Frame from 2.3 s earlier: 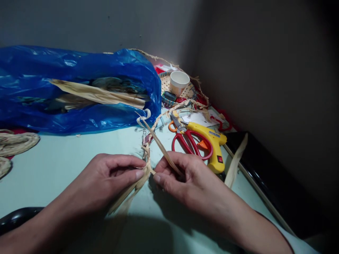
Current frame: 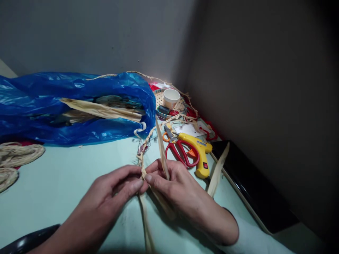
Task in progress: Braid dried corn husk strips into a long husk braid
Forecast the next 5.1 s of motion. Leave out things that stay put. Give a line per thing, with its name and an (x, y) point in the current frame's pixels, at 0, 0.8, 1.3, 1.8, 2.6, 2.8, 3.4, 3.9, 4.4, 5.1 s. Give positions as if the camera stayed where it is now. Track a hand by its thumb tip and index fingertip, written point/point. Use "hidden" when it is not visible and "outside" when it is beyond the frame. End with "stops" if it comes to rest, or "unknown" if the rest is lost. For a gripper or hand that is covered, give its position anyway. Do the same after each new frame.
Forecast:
corn husk braid: (142, 164) (140, 167) (137, 166) (135, 165) (139, 165) (140, 166) (139, 167) (139, 169) (135, 169) (138, 170)
narrow corn husk strip: (163, 154) (149, 168) (140, 194) (144, 189) (149, 180) (150, 180) (214, 219) (194, 242) (116, 253) (123, 234)
left hand: (144, 175)/(143, 180) (149, 178)/(140, 185) (143, 175)/(137, 181) (142, 171)/(140, 177) (146, 173)/(143, 176) (148, 172)/(143, 174) (148, 177)/(139, 184) (145, 180)/(139, 183) (143, 177)/(140, 181) (140, 178)/(138, 169)
right hand: (143, 176)/(144, 181) (148, 179)/(151, 182) (152, 211)/(169, 237) unknown

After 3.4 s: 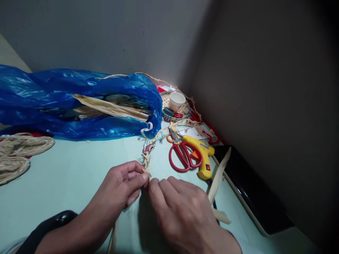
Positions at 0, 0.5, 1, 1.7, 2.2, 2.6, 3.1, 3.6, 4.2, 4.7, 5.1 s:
corn husk braid: (147, 164) (147, 166) (145, 166) (146, 167) (145, 169) (145, 169) (151, 168) (149, 170) (149, 171) (149, 171) (146, 169)
narrow corn husk strip: (218, 214) (199, 235) (127, 240) (132, 225) (127, 235) hidden hidden hidden hidden hidden hidden
left hand: (156, 174)/(146, 180) (153, 177)/(146, 179) (152, 173)/(148, 178) (148, 174)/(145, 166) (141, 185)/(137, 195) (149, 203)/(150, 191) (142, 197)/(146, 195) (154, 182)/(148, 193) (151, 188)/(142, 195) (154, 184)/(147, 192) (153, 190)/(147, 192)
right hand: (158, 192)/(151, 197) (131, 207)/(130, 190) (145, 189)/(148, 188) (145, 178)/(145, 188) (147, 180)/(148, 189) (146, 182)/(146, 190) (151, 179)/(154, 182) (152, 181)/(149, 189) (155, 191)/(151, 203) (147, 205)/(145, 218) (145, 198)/(139, 197)

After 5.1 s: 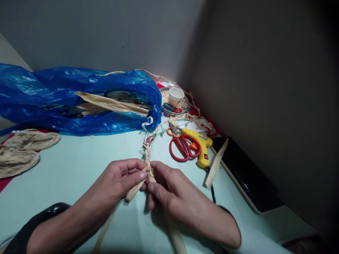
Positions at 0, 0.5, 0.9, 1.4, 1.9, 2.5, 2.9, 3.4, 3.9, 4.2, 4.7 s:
left hand: (155, 176)/(150, 179) (150, 174)/(142, 189) (144, 176)/(140, 189) (144, 190)/(149, 183) (145, 173)/(145, 178) (161, 174)/(154, 180) (151, 175)/(145, 195) (153, 178)/(144, 199) (154, 180)/(152, 194) (157, 179)/(150, 189) (152, 178)/(147, 185)
right hand: (148, 183)/(143, 183) (149, 172)/(150, 190) (151, 172)/(154, 193) (148, 174)/(157, 193) (151, 170)/(153, 195) (155, 182)/(148, 191) (158, 184)/(160, 196) (150, 197)/(145, 207) unknown

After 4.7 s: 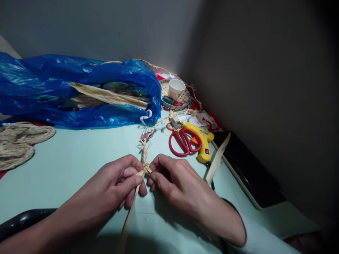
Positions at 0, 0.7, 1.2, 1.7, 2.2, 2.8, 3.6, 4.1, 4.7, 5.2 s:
wide pointed corn husk strip: (217, 159) (217, 159) (217, 159) (217, 159) (217, 159) (217, 159) (217, 159) (217, 159) (216, 168) (168, 212)
left hand: (149, 173)/(144, 180) (145, 173)/(139, 190) (142, 190)/(147, 190) (153, 168)/(148, 172) (148, 166)/(142, 172) (147, 169)/(140, 179) (148, 175)/(136, 183) (146, 171)/(134, 185) (149, 172)/(143, 178) (150, 171)/(148, 177)
right hand: (151, 174)/(149, 181) (145, 171)/(149, 179) (144, 171)/(148, 176) (141, 166)/(150, 172) (145, 173)/(144, 185) (150, 171)/(147, 178) (148, 173)/(139, 167) (145, 168)/(144, 170) (220, 150)/(220, 157) (170, 213)/(161, 202)

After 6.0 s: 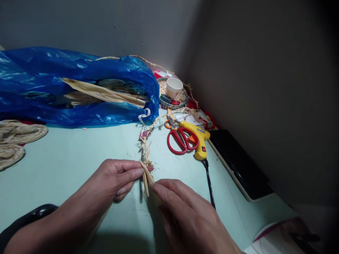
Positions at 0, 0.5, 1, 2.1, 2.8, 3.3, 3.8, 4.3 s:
left hand: (152, 166)/(144, 184) (149, 168)/(151, 172) (150, 174)/(149, 174) (146, 172)/(143, 187) (148, 174)/(143, 181) (143, 174)/(137, 169) (144, 172)/(141, 176) (143, 171)/(140, 177)
right hand: (163, 208)/(142, 191) (158, 208)/(139, 197) (158, 185)/(150, 185) (135, 204)/(130, 194) (137, 176)/(142, 189) (139, 172)/(143, 185) (141, 167)/(146, 183) (142, 176)/(138, 161)

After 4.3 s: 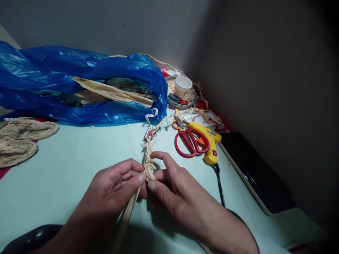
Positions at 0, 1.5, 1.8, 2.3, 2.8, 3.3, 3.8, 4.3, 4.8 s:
corn husk braid: (148, 158) (150, 157) (150, 156) (151, 156) (153, 154) (150, 159) stops
left hand: (150, 174)/(147, 181) (152, 176)/(149, 189) (150, 182)/(149, 191) (143, 189)/(150, 189) (150, 176)/(149, 176) (157, 174)/(147, 186) (156, 181)/(148, 191) (155, 178)/(151, 186) (156, 178)/(155, 180)
right hand: (150, 179)/(145, 163) (152, 177)/(155, 189) (149, 170)/(154, 185) (149, 171)/(155, 185) (154, 166)/(158, 183) (157, 180)/(155, 172) (155, 205)/(148, 212) (159, 190)/(158, 193) (142, 182)/(150, 186)

